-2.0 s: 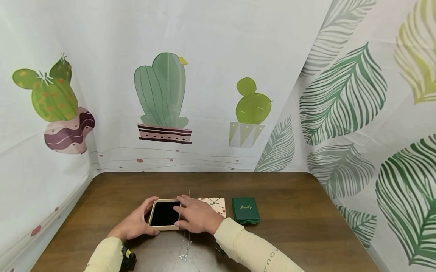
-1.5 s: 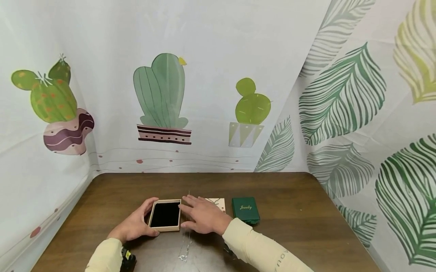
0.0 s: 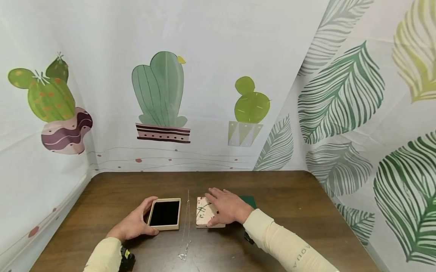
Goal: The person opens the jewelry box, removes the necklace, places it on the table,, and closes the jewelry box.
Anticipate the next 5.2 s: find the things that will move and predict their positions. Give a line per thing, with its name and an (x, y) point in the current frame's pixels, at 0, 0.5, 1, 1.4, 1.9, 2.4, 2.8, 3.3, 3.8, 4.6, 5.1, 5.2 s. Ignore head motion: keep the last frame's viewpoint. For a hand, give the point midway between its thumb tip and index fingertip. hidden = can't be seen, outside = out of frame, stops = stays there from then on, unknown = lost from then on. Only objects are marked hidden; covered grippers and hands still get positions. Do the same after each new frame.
cream floral box lid: (211, 212) (211, 212) (210, 212) (210, 211) (209, 210) (206, 208) (203, 207) (199, 205) (195, 205) (188, 205) (184, 205) (183, 206)
right hand: (208, 210) (212, 213) (215, 213) (215, 214) (215, 214) (212, 210) (209, 210) (206, 208) (202, 207) (195, 208) (191, 209) (190, 209)

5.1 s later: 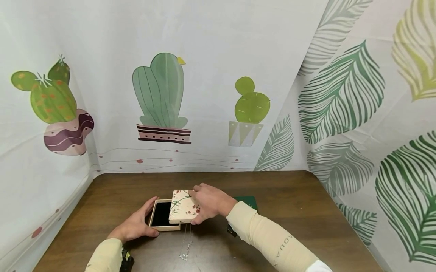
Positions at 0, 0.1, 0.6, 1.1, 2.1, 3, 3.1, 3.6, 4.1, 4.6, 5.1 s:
cream floral box lid: (185, 206) (184, 206) (181, 207) (177, 207) (171, 211) (166, 212) stops
right hand: (192, 210) (191, 210) (188, 210) (184, 209) (179, 213) (175, 214) (175, 214) (172, 212) stops

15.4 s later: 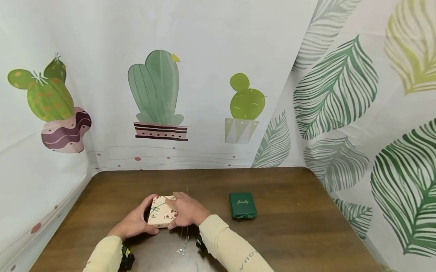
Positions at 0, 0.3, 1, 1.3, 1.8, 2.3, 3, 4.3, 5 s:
left hand: (159, 213) (158, 213) (156, 206) (159, 204) (167, 201) (176, 198) (187, 201) unknown
right hand: (167, 214) (167, 214) (167, 212) (167, 208) (174, 205) unknown

